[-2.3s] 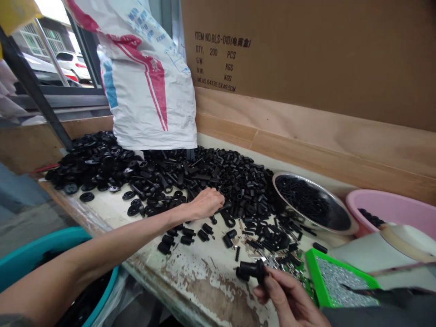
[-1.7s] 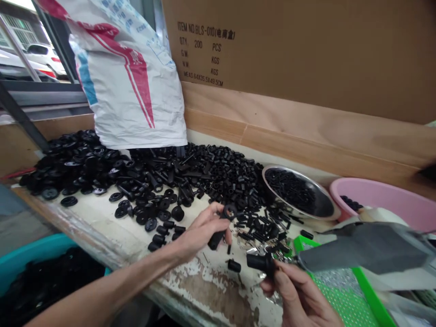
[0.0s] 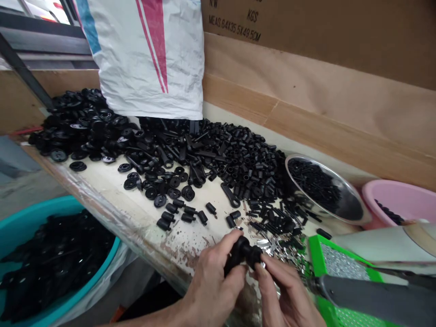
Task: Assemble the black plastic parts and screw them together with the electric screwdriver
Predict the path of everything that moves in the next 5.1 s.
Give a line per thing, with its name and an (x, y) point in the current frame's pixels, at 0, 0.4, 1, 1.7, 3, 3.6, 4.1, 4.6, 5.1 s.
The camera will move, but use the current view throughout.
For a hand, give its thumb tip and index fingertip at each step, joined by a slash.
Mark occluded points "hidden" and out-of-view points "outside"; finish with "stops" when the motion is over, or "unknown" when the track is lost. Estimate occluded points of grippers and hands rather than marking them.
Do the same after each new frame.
black plastic cylinder with disc cap: (253, 255) (249, 252) (246, 253) (253, 275) outside outside outside outside outside
black plastic lever handle with ring end: (236, 254) (234, 254) (235, 257) (240, 276) outside outside outside outside (305, 324)
grey electric screwdriver: (385, 298) (385, 298) (385, 298) (385, 298) outside outside hidden outside outside
left hand: (240, 266)/(243, 237) (239, 262)/(245, 238) (236, 268)/(242, 238) (255, 289)/(253, 259) outside outside outside outside outside
right hand: (261, 267)/(262, 262) (257, 263)/(257, 257) (253, 268)/(250, 248) (255, 287)/(257, 268) outside outside/(435, 307) outside outside/(413, 325) outside

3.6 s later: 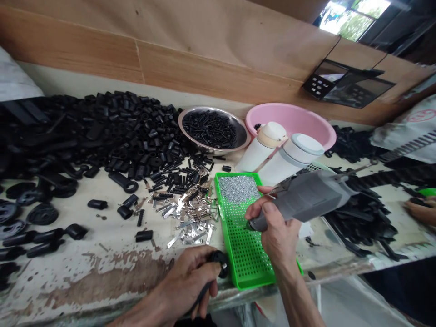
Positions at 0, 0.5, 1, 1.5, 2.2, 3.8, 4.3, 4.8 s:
black plastic cylinder with disc cap: (220, 263) (219, 265) (216, 261) (213, 255) (212, 255) (197, 271) hidden hidden
black plastic lever handle with ring end: (205, 287) (205, 288) (204, 276) (200, 263) (199, 268) (186, 281) hidden hidden
grey electric screwdriver: (305, 198) (298, 251) (281, 238) (299, 194) (295, 192) hidden hidden hidden
left hand: (226, 263)/(224, 272) (221, 266)/(223, 274) (223, 263)/(224, 274) (216, 255)/(218, 261) (214, 257)/(215, 265) (195, 281)/(204, 278) outside outside
right hand: (263, 201)/(263, 190) (268, 243)/(252, 209) (234, 236)/(233, 222) (263, 195)/(262, 186) (256, 196)/(257, 187) unknown

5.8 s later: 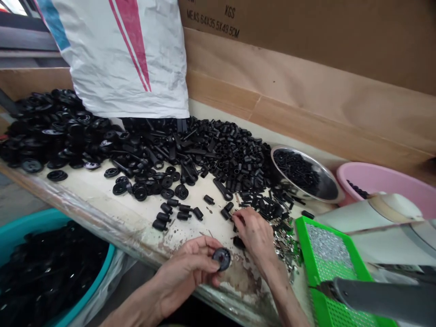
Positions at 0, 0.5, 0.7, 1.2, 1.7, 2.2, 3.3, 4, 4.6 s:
round black plastic disc: (221, 259) (222, 250) (227, 251) (228, 262) (231, 281) (232, 275) (233, 272) (239, 263) (253, 262)
small flat metal strip: hidden (253, 238) (241, 256) (239, 265) hidden hidden (237, 270) (231, 262) (259, 262)
left hand: (220, 268)/(221, 248) (225, 257)/(223, 242) (230, 259)/(229, 245) (233, 267)/(234, 253) (232, 282)/(240, 272) (235, 279)/(243, 272) (229, 276)/(238, 257) (187, 218)/(204, 215) (247, 255)/(246, 250)
right hand: (237, 217)/(235, 218) (265, 250)/(263, 243) (261, 273)/(246, 267) (260, 287)/(241, 273) (263, 310)/(242, 293) (243, 285)/(236, 281) (241, 274)/(237, 268) (247, 272)/(246, 266) (262, 266)/(261, 261)

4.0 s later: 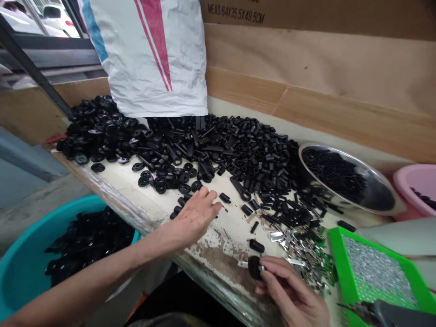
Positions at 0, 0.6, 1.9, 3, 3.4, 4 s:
round black plastic disc: (255, 267) (270, 268) (262, 258) (268, 270) (271, 279) (272, 273)
small flat metal strip: (245, 264) (277, 269) (268, 257) (272, 262) (280, 276) (279, 270)
short black plastic cylinder: hidden (257, 252) (253, 261) (253, 279) (254, 282) (257, 282)
left hand: (201, 214)/(219, 213) (263, 259)/(263, 254) (253, 265)/(258, 262) (261, 271)/(270, 289) (265, 275)/(273, 289) (270, 276)/(274, 289)
right hand: (264, 278)/(262, 271) (282, 275)/(281, 268) (271, 260)/(268, 260) (275, 267)/(271, 259) (276, 288)/(276, 262) (279, 277)/(274, 261)

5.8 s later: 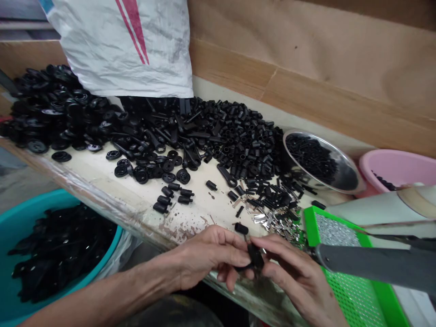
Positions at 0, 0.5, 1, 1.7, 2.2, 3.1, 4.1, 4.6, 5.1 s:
round black plastic disc: (255, 255) (254, 263) (255, 266) (243, 243) (239, 238) (238, 235) (239, 225) (256, 226) (280, 228)
small flat metal strip: (262, 252) (263, 259) (267, 262) hidden hidden hidden hidden hidden hidden
short black plastic cylinder: (243, 264) (242, 269) (244, 266) (233, 244) (229, 239) (229, 237) (231, 227) (244, 226) (264, 225)
left hand: (251, 261)/(255, 265) (246, 266)/(244, 258) (248, 257)/(241, 257) (236, 257)/(240, 254) (226, 247)/(233, 246) (232, 246)/(236, 238) (237, 236)/(234, 236) (196, 153)/(198, 156) (233, 212)/(236, 203)
right hand: (262, 262)/(254, 243) (260, 273)/(250, 251) (262, 279)/(252, 255) (245, 252)/(242, 236) (239, 242)/(238, 231) (240, 238)/(240, 229) unknown

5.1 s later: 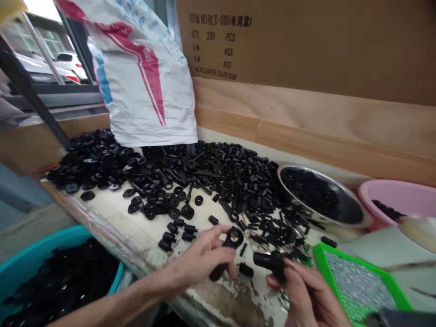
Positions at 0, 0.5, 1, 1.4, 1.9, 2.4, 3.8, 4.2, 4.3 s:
grey electric screwdriver: (403, 321) (403, 321) (403, 321) (403, 321) (403, 321) (403, 321) outside outside outside
round black plastic disc: (278, 264) (262, 273) (256, 266) (252, 263) (250, 259) (243, 261) (284, 310) (304, 311) (307, 309)
short black plastic cylinder: (263, 261) (255, 269) (250, 263) (246, 261) (245, 258) hidden hidden hidden hidden
black plastic lever handle with ring end: (227, 251) (244, 270) (241, 265) (238, 270) (237, 266) (234, 269) (258, 323) outside outside
left hand: (233, 247)/(236, 238) (256, 286)/(256, 264) (249, 274)/(247, 250) (247, 272)/(247, 249) (243, 268)/(244, 246) (237, 272)/(241, 246) (271, 295)/(288, 319) (301, 299)/(303, 312) (303, 298)/(300, 299)
right hand: (286, 275)/(285, 270) (268, 281)/(268, 281) (260, 273)/(260, 274) (255, 272)/(258, 273) (253, 266)/(252, 266) (243, 270)/(246, 250) (426, 302)/(425, 293) outside outside/(335, 316)

